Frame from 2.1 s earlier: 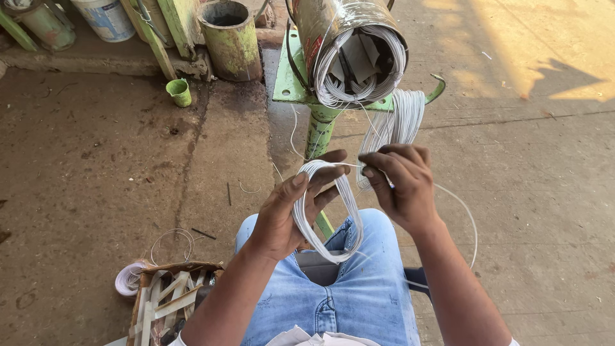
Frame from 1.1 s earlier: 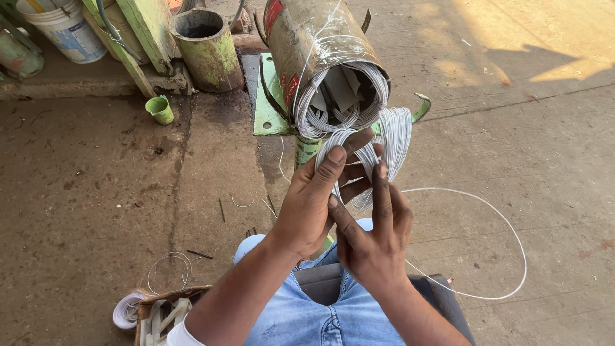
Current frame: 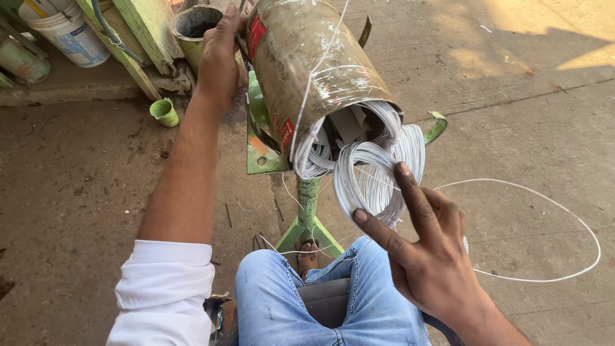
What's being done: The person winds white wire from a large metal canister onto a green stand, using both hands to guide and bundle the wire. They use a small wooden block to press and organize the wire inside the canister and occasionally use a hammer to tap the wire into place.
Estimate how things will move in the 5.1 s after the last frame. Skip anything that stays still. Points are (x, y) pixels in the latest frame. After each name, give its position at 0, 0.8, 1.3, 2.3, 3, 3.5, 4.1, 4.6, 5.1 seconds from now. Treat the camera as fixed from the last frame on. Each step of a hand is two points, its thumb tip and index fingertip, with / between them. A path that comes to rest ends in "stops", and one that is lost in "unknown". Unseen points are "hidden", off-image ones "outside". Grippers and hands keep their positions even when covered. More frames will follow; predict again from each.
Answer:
metal cylindrical motor stator: (322, 77) (319, 83) (320, 83) (321, 83) (306, 85) (324, 91) (380, 106) (368, 97) (364, 98)
small white wire coil: (370, 183) (371, 169) (361, 167) (367, 172) (371, 209) (376, 184) (406, 172) (388, 160) (369, 188)
green stand with swivel cradle: (266, 144) (271, 152) (271, 150) (273, 150) (247, 161) (293, 245) stops
left hand: (225, 14)/(256, 24) outside/(295, 7) outside/(298, 16) outside/(298, 13) outside/(312, 12) outside (382, 53)/(386, 52) (377, 60)/(382, 11) (399, 23)/outside
right hand: (397, 237)/(358, 213) (401, 242)/(353, 200) (393, 226)/(342, 173) (365, 212)/(373, 152) (419, 175)/(387, 124) (367, 214)/(365, 157) (333, 190)/(320, 159) (332, 197)/(323, 157) (381, 169)/(391, 125)

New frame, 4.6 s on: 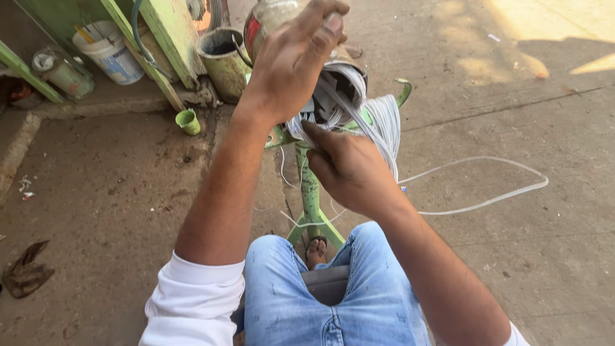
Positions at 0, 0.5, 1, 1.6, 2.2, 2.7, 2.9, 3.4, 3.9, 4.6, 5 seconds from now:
metal cylindrical motor stator: (322, 62) (330, 73) (312, 74) (307, 75) (311, 81) (298, 81) (298, 81) (298, 81) (314, 70) (312, 62) (307, 61)
small white wire coil: (356, 125) (344, 152) (354, 143) (333, 140) (318, 159) (321, 134) (318, 121) (323, 109) (325, 122) (328, 116) hidden
green stand with swivel cradle: (283, 136) (283, 136) (283, 136) (283, 136) (283, 136) (283, 136) (283, 136) (283, 136) (283, 136) (279, 123) (297, 120)
left hand: (325, 35)/(338, 6) (350, 14)/outside (377, 17)/(358, 36) (374, 5)/(361, 36) (366, 32)/(362, 9) (309, 62)/(304, 26) (318, 163)/(319, 139) (317, 147)/(323, 125) (293, 58)/(293, 32) (230, 25)/(248, 24) (223, 55)/(237, 46)
right hand: (311, 156)/(305, 125) (352, 134)/(358, 98) (376, 111)/(366, 105) (356, 111)/(358, 114) (300, 160)/(295, 138) (304, 159)/(309, 133) (321, 156)/(321, 125) (328, 146)/(334, 130) (340, 132)/(328, 120) (334, 131)/(334, 110) (375, 90)/(372, 75)

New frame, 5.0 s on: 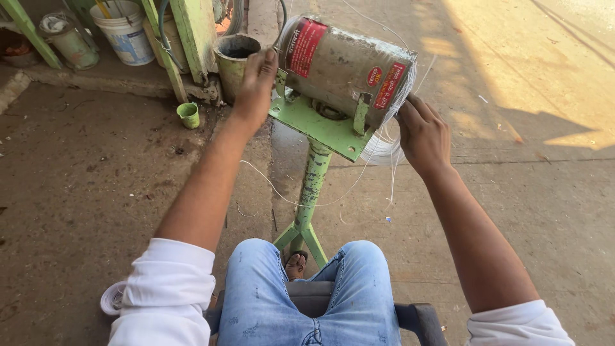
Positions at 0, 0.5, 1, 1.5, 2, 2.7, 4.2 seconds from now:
metal cylindrical motor stator: (346, 73) (351, 75) (346, 63) (366, 79) (364, 84) (354, 72) (354, 72)
green stand with swivel cradle: (322, 125) (348, 131) (329, 133) stops
left hand: (269, 50)/(277, 48) (329, 147)/(306, 107) (339, 140)/(340, 143) (395, 40)/(405, 35) (385, 47)/(392, 43) (336, 145)/(344, 110) (326, 151)/(344, 126)
right hand: (397, 113)/(398, 98) (431, 153)/(430, 145) (348, 131)/(349, 100) (350, 128)/(346, 111) (340, 134)/(337, 112) (345, 131)/(359, 109) (354, 148)/(359, 119)

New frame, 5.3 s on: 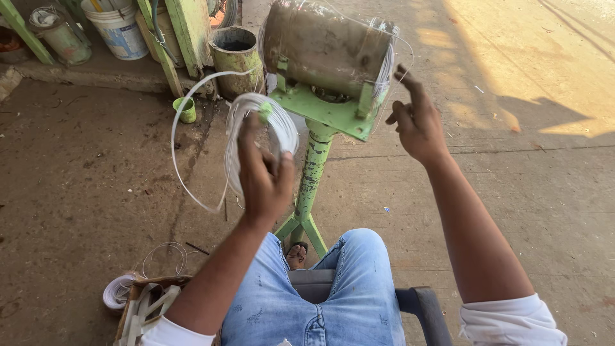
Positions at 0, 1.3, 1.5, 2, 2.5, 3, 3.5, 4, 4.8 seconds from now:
metal cylindrical motor stator: (329, 50) (342, 65) stops
large white wire bundle: (261, 139) (371, 179) stops
green stand with swivel cradle: (325, 108) (291, 103) stops
folded white insulation strips: (349, 87) (349, 87) (349, 87) (349, 87) (349, 87) (345, 89) (338, 91) (326, 146) (196, 181)
left hand: (283, 152)/(256, 115) (321, 116)/(329, 107) (322, 121)/(326, 115) (333, 139)/(329, 116) (337, 140)/(341, 125) (341, 144)/(342, 123) (340, 146)/(342, 123) (337, 158)/(319, 130) (210, 171)/(215, 166)
right hand: (402, 105)/(402, 76) (342, 133)/(350, 120) (339, 133)/(346, 116) (356, 131)/(340, 115) (358, 139)/(348, 126) (368, 129)/(356, 99) (362, 111)/(367, 115) (319, 202)/(320, 182) (336, 104)/(344, 93)

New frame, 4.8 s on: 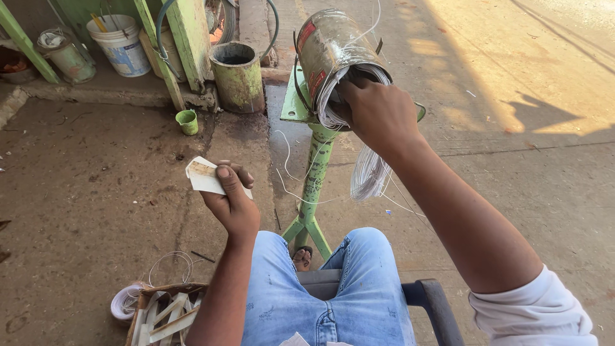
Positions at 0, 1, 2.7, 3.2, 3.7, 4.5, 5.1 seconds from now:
folded white insulation strips: (213, 178) (259, 180) (196, 255) (225, 218) (218, 222) (313, 253) (368, 160)
thin dark wedge stick: (229, 218) (229, 218) (229, 218) (224, 216) (227, 218) (364, 246) (378, 114)
thin dark wedge stick: (203, 257) (203, 257) (189, 256) hidden hidden hidden (410, 154)
left hand: (224, 171)/(228, 167) (273, 179)/(279, 181) (209, 258)/(195, 268) (221, 226)/(216, 224) (232, 232)/(232, 238) (311, 260)/(319, 241) (352, 153)/(352, 150)
right hand: (339, 105)/(345, 95) (352, 107)/(344, 102) unknown

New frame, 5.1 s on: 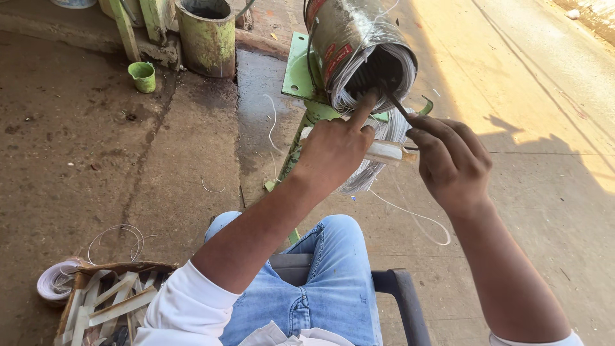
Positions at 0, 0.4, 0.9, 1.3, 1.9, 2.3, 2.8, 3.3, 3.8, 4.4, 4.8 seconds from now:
folded white insulation strips: (377, 151) (382, 152) (376, 155) (377, 163) (341, 182) (264, 91) (227, 126) (204, 141) (145, 191) (126, 278) (200, 237)
thin dark wedge stick: (411, 148) (409, 150) (393, 143) (384, 151) (366, 168) (362, 109) (351, 103) hidden hidden hidden hidden
left hand: (354, 139)/(353, 136) (350, 141)/(353, 138) (352, 146)/(355, 137) (351, 149)/(353, 145) (313, 158)/(329, 147) (274, 103)/(268, 85) (241, 129)/(232, 117) (220, 144)/(209, 135) (164, 192)/(150, 186) (139, 281)/(134, 285) (198, 248)/(193, 248)
right hand: (418, 127)/(415, 132) (412, 131)/(421, 135) (386, 112)/(417, 77) (374, 74)/(412, 58) (394, 182)/(397, 172) (362, 135)/(374, 135) (339, 138)/(352, 130) (337, 112)/(344, 102) (364, 172)/(372, 164) (401, 265)/(403, 264) (407, 292)/(413, 290)

